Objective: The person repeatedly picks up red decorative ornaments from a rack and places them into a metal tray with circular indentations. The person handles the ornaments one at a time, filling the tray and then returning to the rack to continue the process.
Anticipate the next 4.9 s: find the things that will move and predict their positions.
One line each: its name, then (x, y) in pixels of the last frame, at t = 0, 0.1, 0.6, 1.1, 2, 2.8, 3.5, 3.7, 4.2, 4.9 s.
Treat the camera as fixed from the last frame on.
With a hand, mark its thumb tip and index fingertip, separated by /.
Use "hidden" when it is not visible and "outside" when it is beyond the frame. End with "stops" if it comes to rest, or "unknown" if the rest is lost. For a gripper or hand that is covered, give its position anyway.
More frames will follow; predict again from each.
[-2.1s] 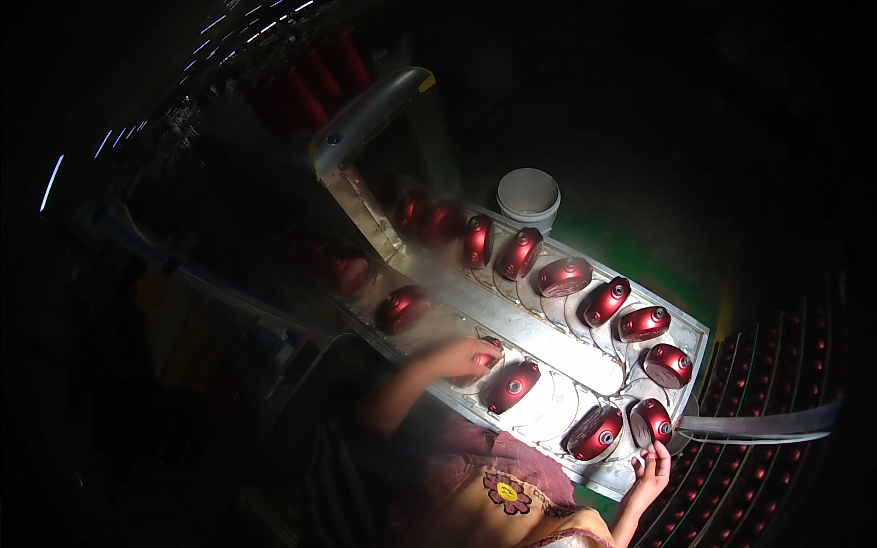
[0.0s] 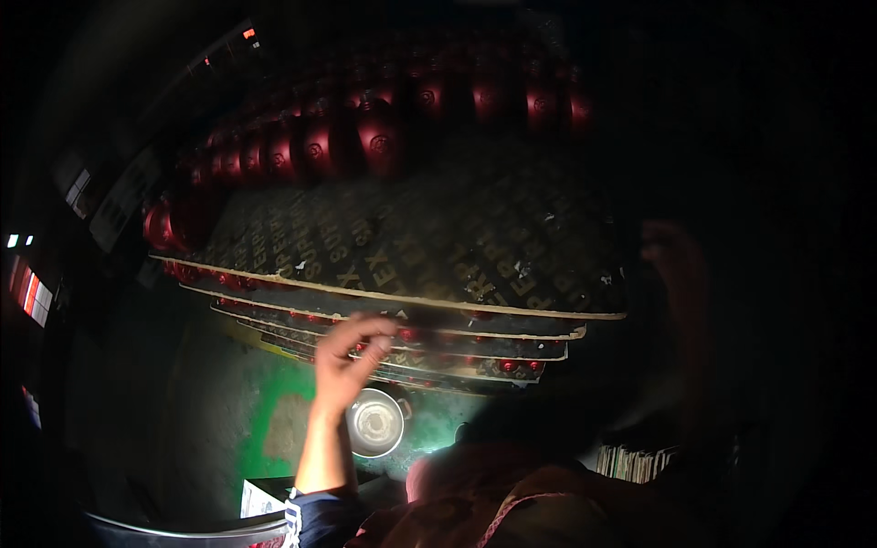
red round ornamental bottle: (384, 137) (384, 137) (368, 142) (289, 261) (262, 424) (230, 406) (311, 270) (306, 245) (310, 278) (310, 278)
red round ornamental bottle: (578, 107) (578, 107) (571, 111) (644, 184) (290, 391) (363, 437) (494, 266) (501, 278) (517, 248) (534, 247)
left hand: (388, 342)/(391, 327) (344, 213)/(337, 180) (383, 135)/(370, 101) (265, 274)/(228, 242) (258, 436)/(268, 415) (209, 419)/(216, 393) (306, 274)/(294, 220) (315, 279)/(291, 220) (313, 380)/(283, 368) (330, 413)/(313, 412)
right hand: (645, 258)/(641, 235) (620, 162)/(612, 131) (561, 109)/(557, 81) (691, 186)/(686, 148) (302, 372)/(273, 393) (407, 394)/(373, 338) (518, 232)/(495, 180) (533, 246)/(515, 188) (548, 232)/(564, 165) (554, 234)/(586, 166)

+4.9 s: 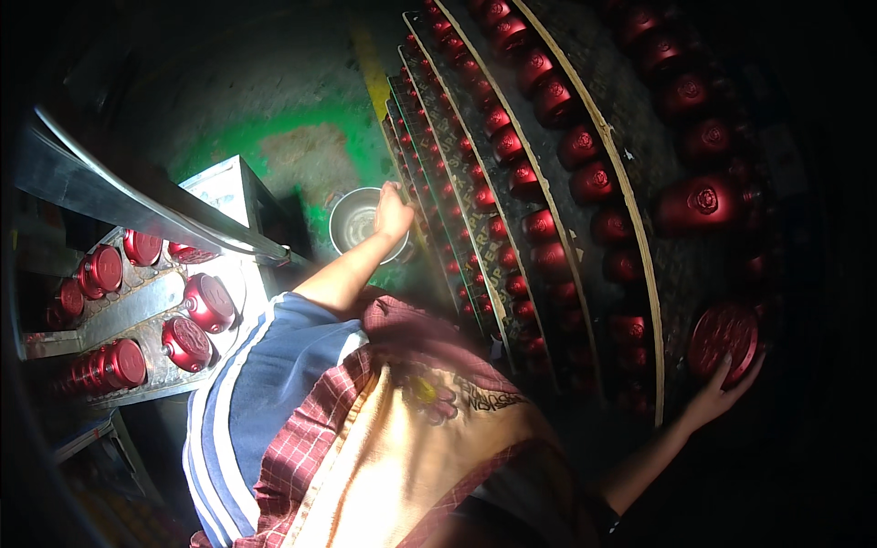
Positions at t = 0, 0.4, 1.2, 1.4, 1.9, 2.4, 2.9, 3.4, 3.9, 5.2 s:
red round ornamental bottle: (699, 205) (699, 205) (699, 205) (699, 205) (699, 205) (699, 205) (699, 205) (706, 206) (640, 152) (276, 350)
red round ornamental bottle: (724, 345) (724, 342) (724, 346) (722, 348) (720, 347) (714, 350) (716, 347) (727, 343) (714, 378) (398, 352)
left hand: (412, 204)/(395, 184) (414, 184)/(390, 165) (435, 165)/(411, 146) (450, 158)/(430, 142) (489, 137)/(464, 112) (528, 111)/(511, 64) (602, 110)/(626, 74) (705, 218)/(753, 189) (654, 160)/(674, 88) (248, 327)/(276, 316)
right hand: (735, 354)/(763, 354) (734, 356)/(761, 356) (733, 357)/(761, 363) (733, 359)/(760, 362) (728, 360)/(756, 363) (718, 365)/(747, 364) (708, 364)/(748, 359) (724, 349)/(757, 325) (707, 395)/(746, 388) (418, 333)/(370, 323)

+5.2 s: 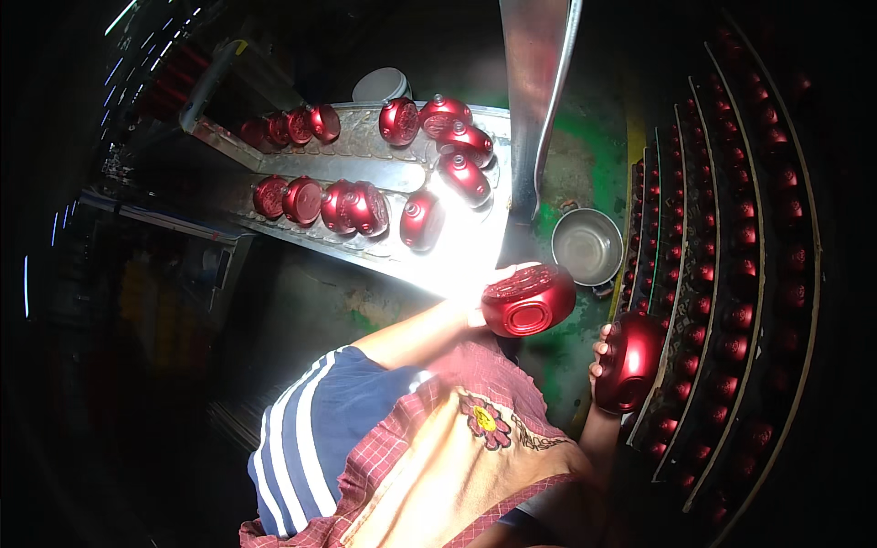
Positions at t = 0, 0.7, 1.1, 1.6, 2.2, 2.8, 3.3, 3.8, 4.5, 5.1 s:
red round ornamental bottle: (528, 299) (270, 142) (318, 117) (276, 113) (276, 113) hidden hidden hidden hidden hidden
red round ornamental bottle: (630, 362) (486, 297) (355, 253) (257, 188) (302, 209) hidden hidden hidden hidden hidden
left hand: (515, 264)/(544, 271) (271, 140)/(262, 125) (333, 122)/(324, 104) (250, 202)/(263, 168) (312, 216)/(289, 213) (468, 306)/(470, 301) (766, 297)/(776, 293) unknown
right hand: (653, 355)/(628, 325) (501, 285)/(480, 263) (362, 237)/(393, 227) (259, 202)/(247, 185) (355, 215)/(355, 201) (570, 387)/(580, 370) (713, 525)/(731, 518) unknown

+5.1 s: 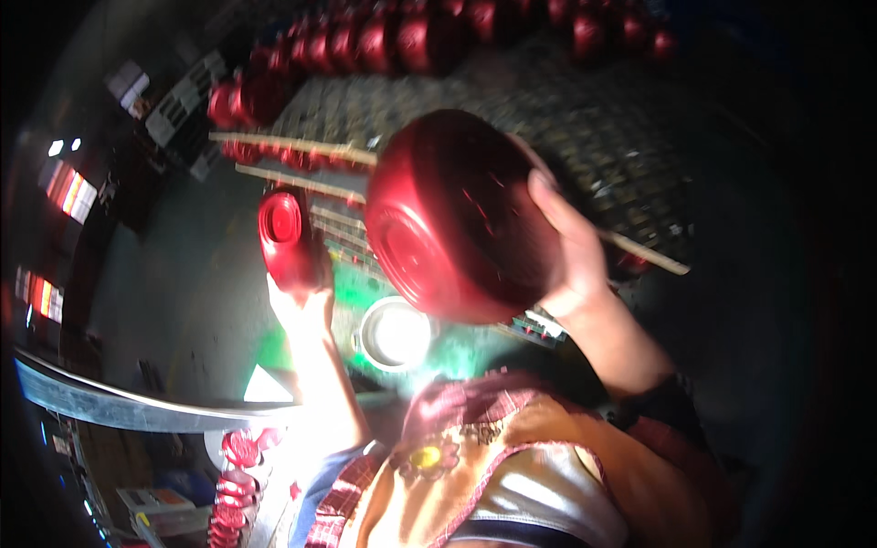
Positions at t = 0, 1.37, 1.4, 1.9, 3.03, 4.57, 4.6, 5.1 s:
red round ornamental bottle: (288, 240) (334, 96) (337, 94) (323, 98) (314, 95) stops
red round ornamental bottle: (459, 219) (582, 78) (594, 83) (596, 90) (604, 95) stops
red round ornamental bottle: hidden (364, 38) (364, 38) (364, 38) (311, 140) (276, 246) (274, 226) (431, 70)
red round ornamental bottle: hidden hidden hidden (587, 16) (750, 136) (702, 322) (747, 292) (685, 84)
left hand: (271, 262)/(287, 239) (311, 92)/(297, 51) (322, 88)/(310, 48) (330, 89)/(322, 50) (279, 142)/(246, 112) (228, 246)/(245, 209) (222, 222)/(239, 183) (437, 51)/(440, 1)
right hand: (537, 172)/(498, 141) (593, 69)/(583, 22) (597, 72)/(589, 28) (608, 84)/(592, 42) (797, 150)/(791, 123) (760, 284)/(743, 196) (810, 278)/(804, 186) (680, 57)/(681, 33)

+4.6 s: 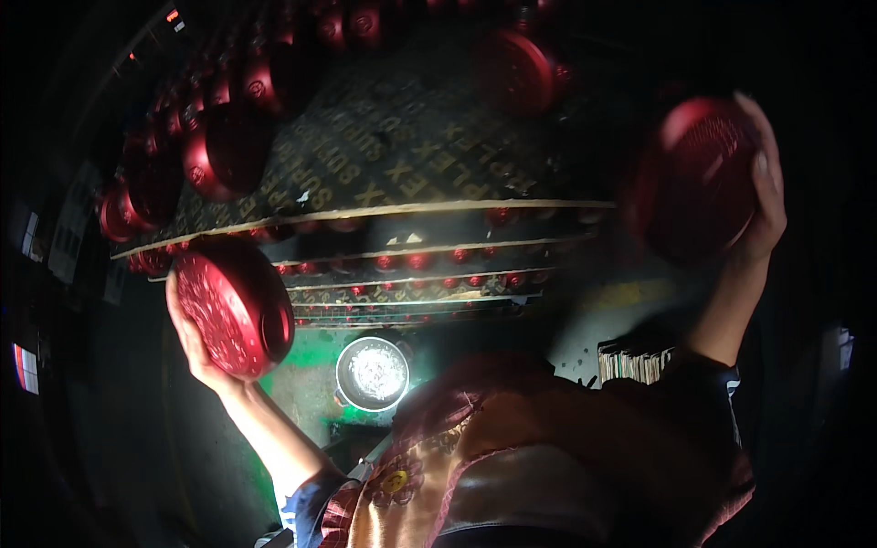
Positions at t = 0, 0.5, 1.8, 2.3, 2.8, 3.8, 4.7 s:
red round ornamental bottle: (233, 307) (350, 87) (357, 98) stops
red round ornamental bottle: (696, 178) (575, 36) (587, 47) stops
red round ornamental bottle: (148, 196) (148, 196) (145, 199) (145, 202) (145, 201) (246, 371) (257, 390)
red round ornamental bottle: hidden hidden (349, 6) (364, 22) (385, 4) (267, 355) (279, 370)
left hand: (183, 324)/(179, 277) (358, 67)/(349, 17) (141, 190)/(123, 164) (147, 193)/(127, 168) (145, 195)/(125, 172) (239, 402)/(240, 371) (259, 399)/(262, 379)
right hand: (737, 151)/(708, 90) (562, 14)/outside outside (340, 19)/outside outside (298, 301)/(249, 315) (271, 376)/(248, 368)

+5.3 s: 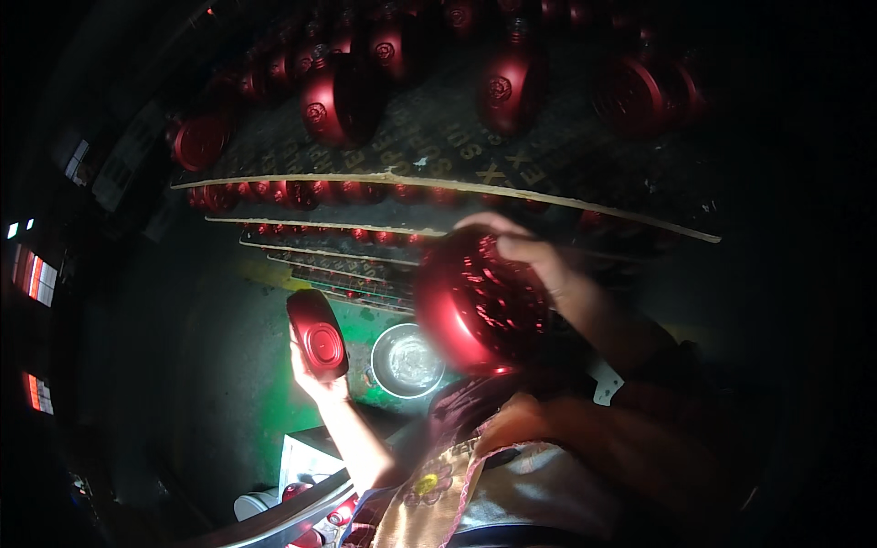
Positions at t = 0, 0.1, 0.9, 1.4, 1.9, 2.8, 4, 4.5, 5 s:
red round ornamental bottle: (340, 100) (340, 100) (340, 100) (340, 100) (326, 108) (326, 126) outside hidden hidden
red round ornamental bottle: (510, 89) (510, 89) (510, 89) (510, 89) (510, 89) (505, 95) (489, 545) outside outside
red round ornamental bottle: (318, 333) (314, 305) (415, 90) (411, 92) (411, 92) (400, 99) outside outside outside
red round ornamental bottle: (482, 299) (554, 256) (617, 132) (617, 139) (614, 141) (590, 140) outside outside outside
left hand: (288, 343)/(300, 312) (273, 316)/(269, 280) (437, 75)/(428, 35) (377, 62)/(368, 25) (343, 35)/(350, 21) (385, 56)/(391, 43) outside outside outside
right hand: (495, 244)/(454, 226) (582, 217)/(542, 164) (603, 125)/(595, 72) (608, 120)/(583, 60) (565, 75)/(547, 59) (504, 43)/(499, 41) outside outside outside

